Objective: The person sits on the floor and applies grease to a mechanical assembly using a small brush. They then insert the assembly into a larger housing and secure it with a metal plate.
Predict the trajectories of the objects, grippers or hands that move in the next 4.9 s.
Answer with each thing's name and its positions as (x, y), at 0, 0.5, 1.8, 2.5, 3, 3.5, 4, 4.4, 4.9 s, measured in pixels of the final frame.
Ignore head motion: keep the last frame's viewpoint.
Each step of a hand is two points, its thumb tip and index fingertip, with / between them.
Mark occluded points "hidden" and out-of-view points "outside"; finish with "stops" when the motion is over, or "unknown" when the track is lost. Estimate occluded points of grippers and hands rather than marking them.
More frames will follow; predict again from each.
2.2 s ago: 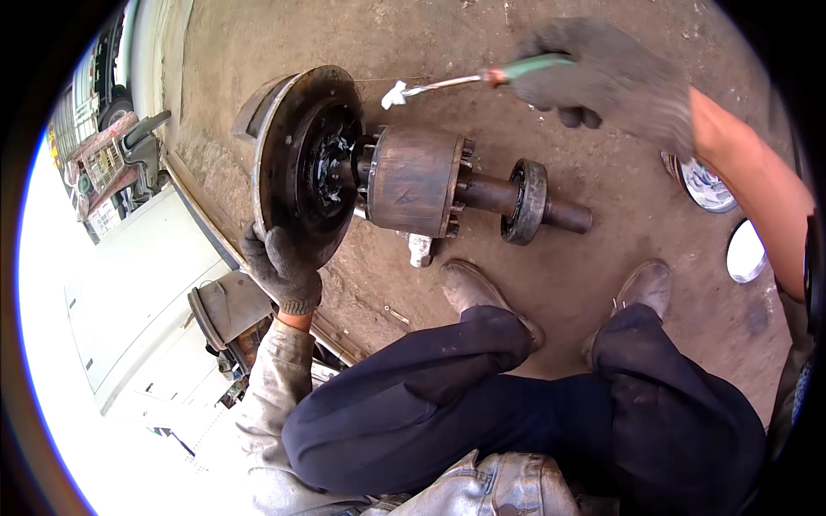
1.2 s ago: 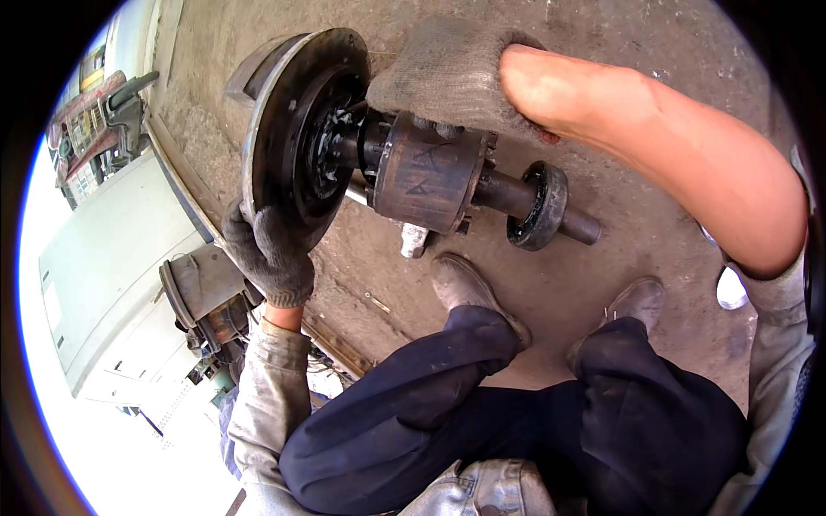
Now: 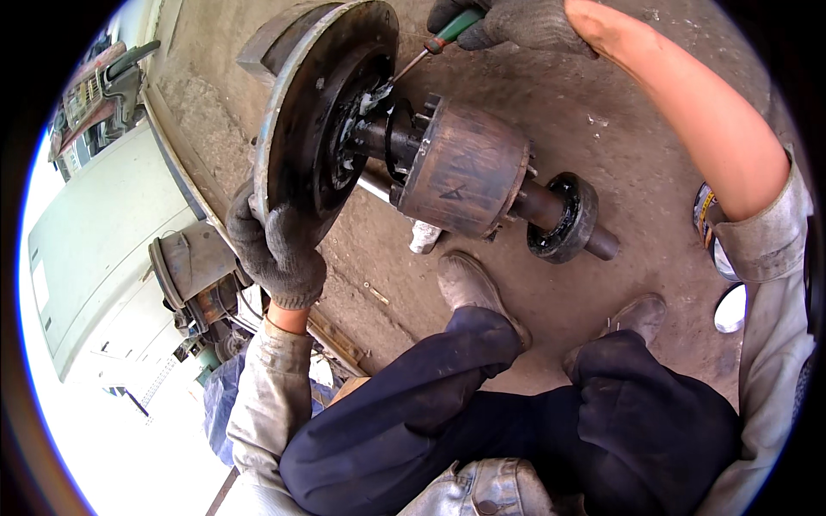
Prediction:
green-handled screwdriver: (434, 45) (411, 14) (456, 58) (456, 55) (458, 36) (469, 35) (447, 29) (449, 25) (439, 30)
right hand: (454, 38)/(426, 26) outside (467, 38)/(473, 16) (454, 43)/(462, 25) (464, 26)/(455, 9) (468, 21)/(462, 8) (450, 17)/outside (456, 13)/outside (449, 17)/(447, 4)

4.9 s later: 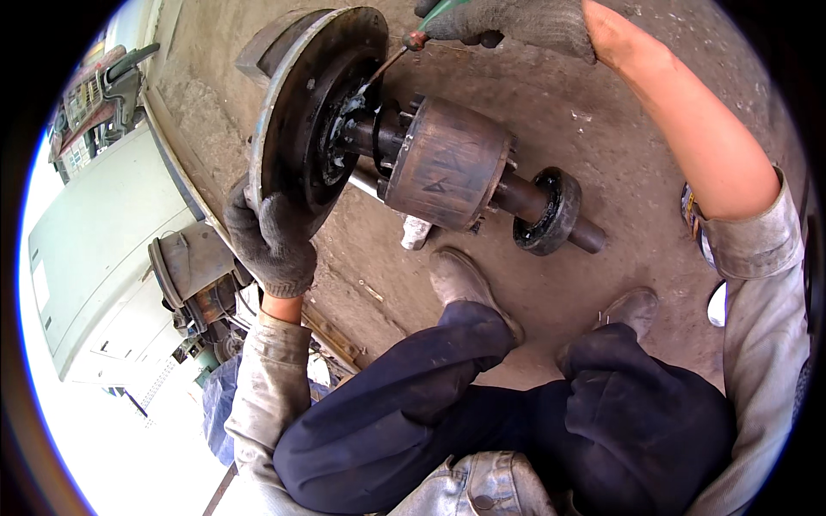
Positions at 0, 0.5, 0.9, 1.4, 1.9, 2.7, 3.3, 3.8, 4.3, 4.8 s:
motor rotor assembly with round end plate: (444, 164) (463, 152) (496, 129) (537, 122) (571, 156) (491, 170) (474, 155) (460, 159) (455, 158) (447, 161)
green-handled screwdriver: (414, 41) (490, 11) (596, 31) (633, 28) (641, 16) (570, 17) (577, 19) (529, 9) (573, 28) (537, 39)
left hand: (267, 201)/(256, 179) (289, 95)/(273, 82) unknown
right hand: (421, 29)/(422, 16) outside (627, 32)/(620, 27) (661, 35)/(653, 40) (678, 27)/(657, 22) (614, 19)/(601, 30) (608, 29)/(595, 14) (558, 20)/outside (608, 24)/(599, 30) (588, 36)/(560, 44)

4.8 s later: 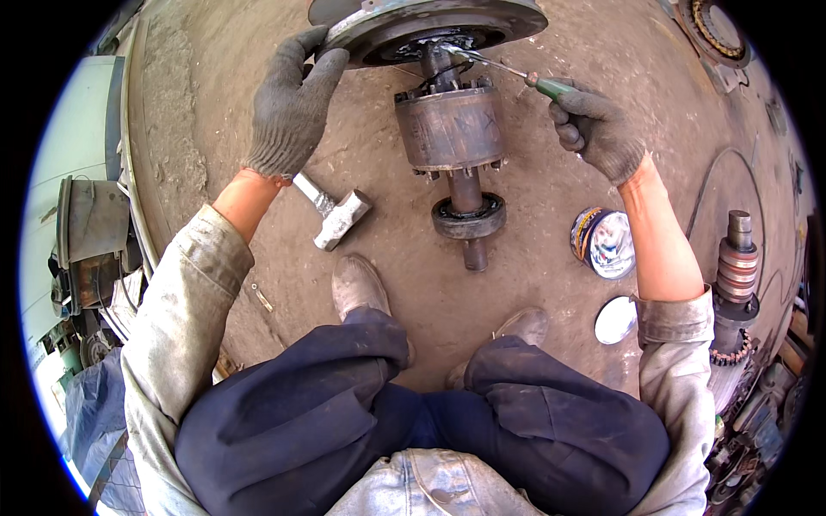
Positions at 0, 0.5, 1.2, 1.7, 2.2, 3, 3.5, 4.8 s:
motor rotor assembly with round end plate: (449, 129) (457, 127) (468, 122) (487, 116) (532, 110) (535, 122) (523, 116) (471, 109)
green-handled screwdriver: (533, 80) (532, 57) (643, 101) (594, 184) (534, 252) (663, 326) (683, 332) (502, 260)
round grease tin lid: (617, 320) (617, 320) (617, 320) (617, 320) (617, 320) (617, 320) (648, 303) (616, 251)
left hand: (341, 53)/(327, 34) (348, 56)/(325, 33) (372, 58)/(340, 23) (402, 11)/outside outside (535, 5)/outside (533, 2)/outside outside
right hand: (566, 86)/(544, 88) (568, 50)/(535, 61) (636, 130)/(611, 106) (560, 202)/(564, 199) (512, 266)/(509, 256) (654, 320)/(655, 326) (669, 322)/(672, 325) (483, 267)/(486, 263)

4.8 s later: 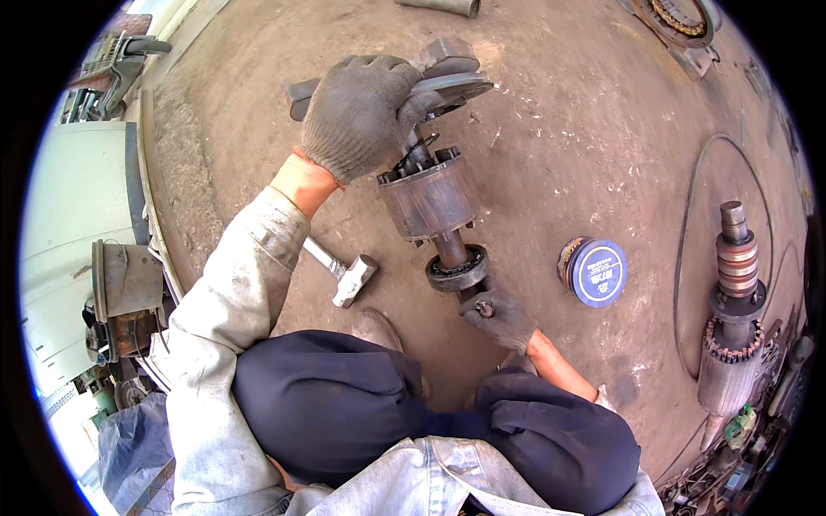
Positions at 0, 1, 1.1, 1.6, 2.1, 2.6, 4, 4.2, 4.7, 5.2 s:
motor rotor assembly with round end plate: (429, 197) (440, 127) (437, 113) (320, 68) (263, 43) (311, 29) (322, 5) stops
green-handled screwdriver: (484, 308) (556, 283) (561, 272) (394, 35) hidden outside (334, 49) (340, 46) (337, 44) (329, 48)
left hand: (432, 97)/(420, 76) outside/(369, 2) (341, 4)/(346, 7) (268, 32)/(254, 19) (275, 184)/(275, 178) (270, 250)/(267, 238) (312, 262)/(309, 237) stops
right hand: (467, 316)/(471, 312) (523, 290)/(511, 284) (524, 281)/(510, 271) (339, 83)/(370, 67) (154, 11)/(179, 4) outside (336, 55)/(340, 45) (339, 51)/(341, 41) (336, 49)/(339, 39) (329, 50)/(332, 43)

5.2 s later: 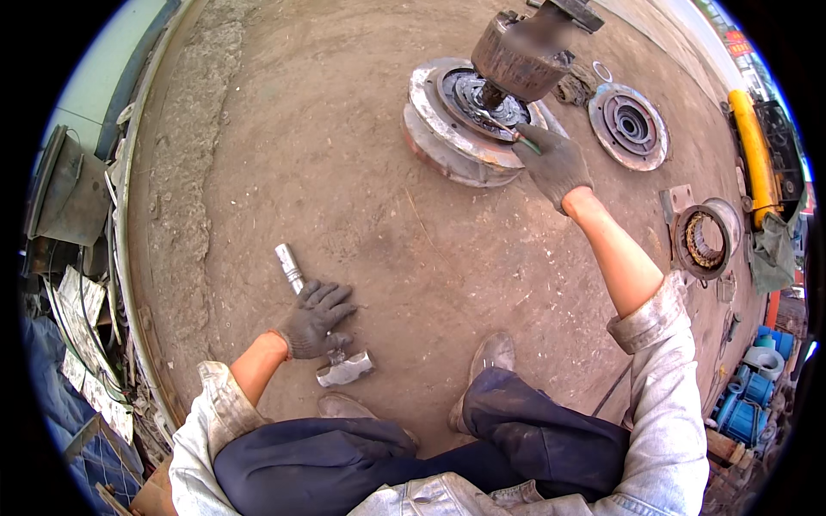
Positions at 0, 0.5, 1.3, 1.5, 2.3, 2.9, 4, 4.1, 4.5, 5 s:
green-handled screwdriver: (518, 135) (523, 133) (545, 133) (564, 129) (541, 118) (525, 115) (552, 132) (557, 133) (544, 127) (549, 129)
left hand: (344, 341)/(349, 306) (346, 340)/(352, 306) (347, 335)/(354, 302) (349, 333)/(358, 299) (347, 334)/(355, 301) (344, 333)/(351, 301) (343, 336)/(348, 305) (344, 335)/(349, 304) (346, 334)/(351, 302) (368, 322)/(369, 296)
right hand: (521, 142)/(520, 129) (525, 138)/(527, 126) (549, 140)/(548, 128) (564, 135)/(567, 123) (542, 128)/(543, 116) (529, 117)/(529, 112) (556, 141)/(552, 128) (563, 140)/(560, 127) (549, 137)/(547, 121) (555, 136)/(551, 123)

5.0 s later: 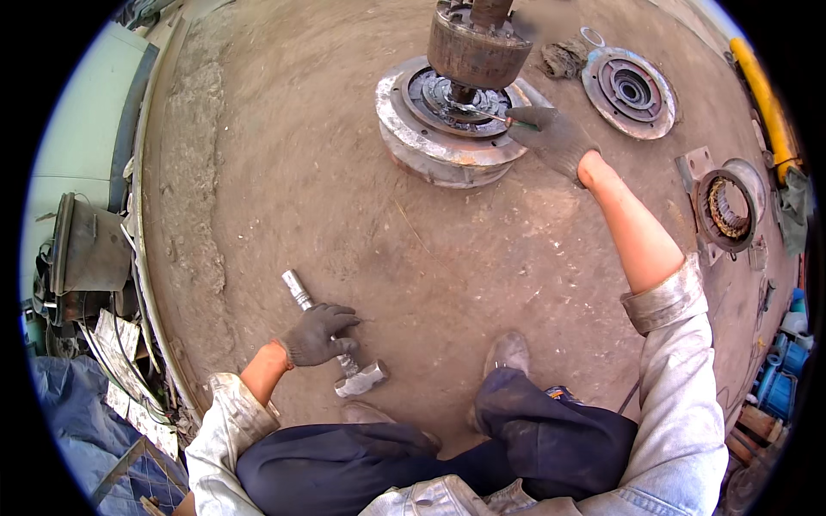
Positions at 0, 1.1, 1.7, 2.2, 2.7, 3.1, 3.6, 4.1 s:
green-handled screwdriver: (510, 120) (353, 292) (496, 161) (537, 109) outside (644, 21) (581, 130) (624, 111)
metal-handled sledgehammer: (357, 375) (357, 375) (357, 375) (357, 375) (357, 375) (357, 375) (357, 375) (307, 332)
left hand: (349, 345)/(351, 319) (253, 323)/(255, 305) (261, 308)/(263, 321) (297, 318)/(291, 320) (295, 336)/(293, 332) (297, 348)/(294, 340) (339, 407)/(343, 385) (325, 359)/(338, 343)
right hand: (515, 127)/(513, 112) (370, 318)/(348, 270) (494, 173)/(498, 165) (537, 123)/(534, 101) outside (652, 29)/(643, 19) (596, 132)/(572, 125) (639, 131)/(615, 112)

